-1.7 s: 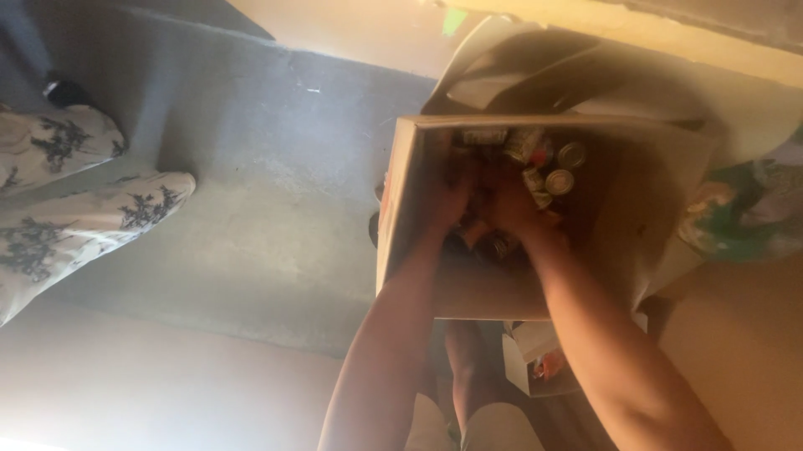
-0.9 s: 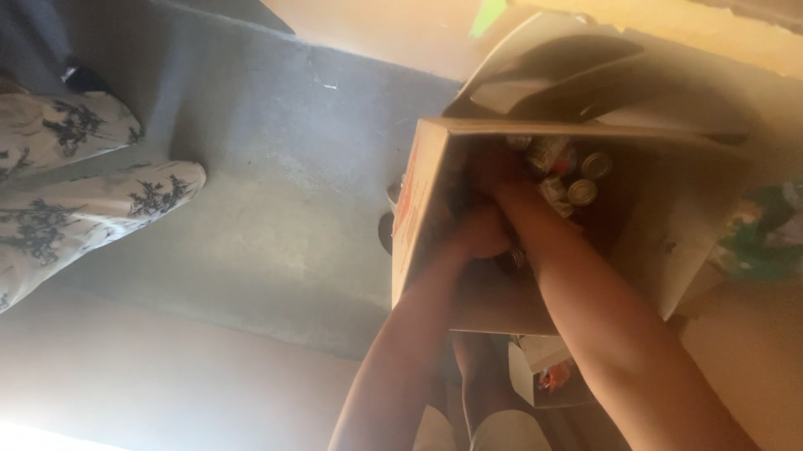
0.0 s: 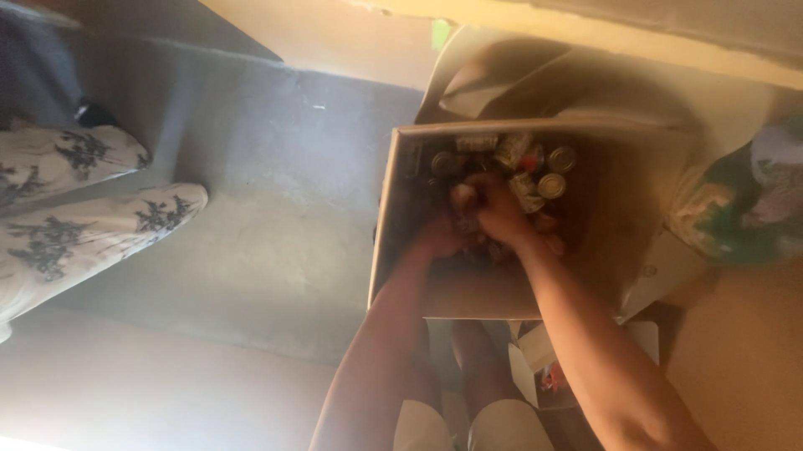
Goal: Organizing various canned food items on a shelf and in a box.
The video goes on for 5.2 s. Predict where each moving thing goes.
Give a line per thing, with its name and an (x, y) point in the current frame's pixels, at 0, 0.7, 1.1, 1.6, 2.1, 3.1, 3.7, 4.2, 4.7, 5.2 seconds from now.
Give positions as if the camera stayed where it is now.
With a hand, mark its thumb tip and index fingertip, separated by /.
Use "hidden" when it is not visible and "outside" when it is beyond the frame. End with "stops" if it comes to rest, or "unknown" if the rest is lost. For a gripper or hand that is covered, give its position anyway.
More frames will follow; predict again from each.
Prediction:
small yellow-orange can: (468, 204) (573, 434) hidden hidden hidden hidden hidden hidden hidden hidden
left hand: (478, 234)/(464, 190) outside/(495, 339) unknown
right hand: (466, 201)/(465, 177) (596, 429)/(575, 357) unknown

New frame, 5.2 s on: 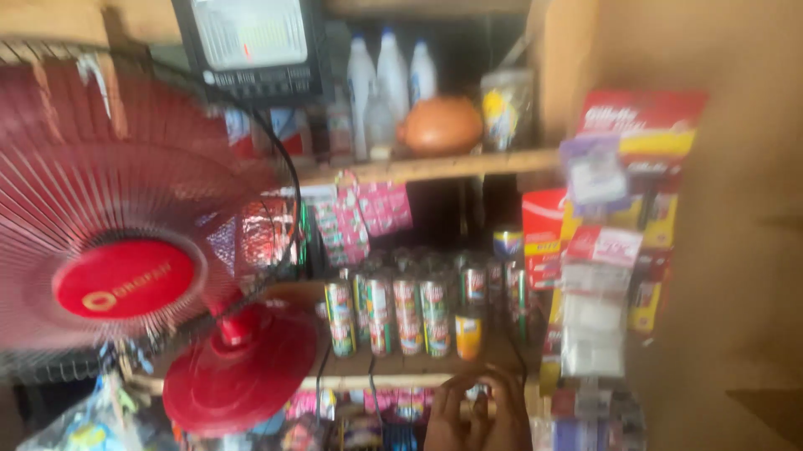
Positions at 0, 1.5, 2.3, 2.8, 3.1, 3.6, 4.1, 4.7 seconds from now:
small yellow-orange can: hidden hidden outside outside outside outside (432, 409) (433, 390)
left hand: (480, 404)/(475, 383) outside outside outside outside outside (432, 419)/(412, 368) (426, 426)/(398, 355)
right hand: (478, 402)/(478, 378) outside outside outside outside outside outside/(431, 421) (461, 431)/(466, 380)

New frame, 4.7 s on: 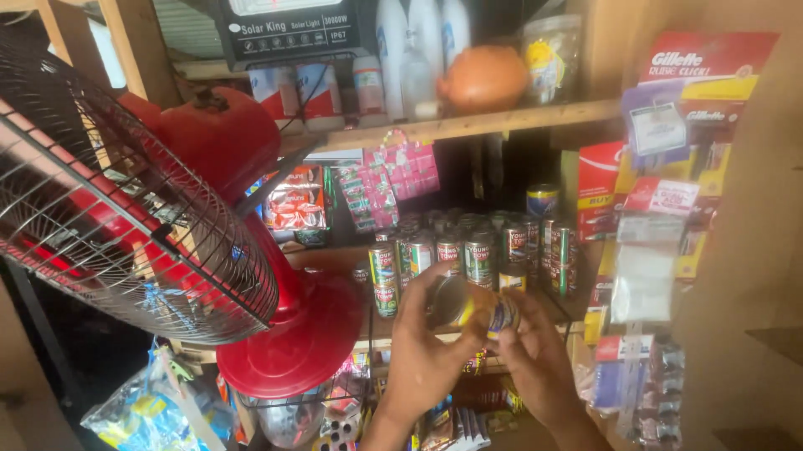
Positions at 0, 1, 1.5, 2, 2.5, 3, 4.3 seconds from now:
small yellow-orange can: (472, 307) (471, 328) (493, 323) (504, 322) (532, 255) (527, 260) (523, 261)
left hand: (485, 325)/(454, 270) (495, 335)/(452, 276) (523, 345)/(474, 281) (522, 341)/(490, 285) (548, 256)/(543, 234) (539, 257)/(525, 238) (535, 261)/(520, 236)
right hand: (503, 336)/(502, 297) (497, 373)/(498, 323) (490, 373)/(517, 325) (499, 364)/(520, 321) (529, 273)/(541, 255) (525, 277)/(537, 259) (516, 282)/(530, 268)

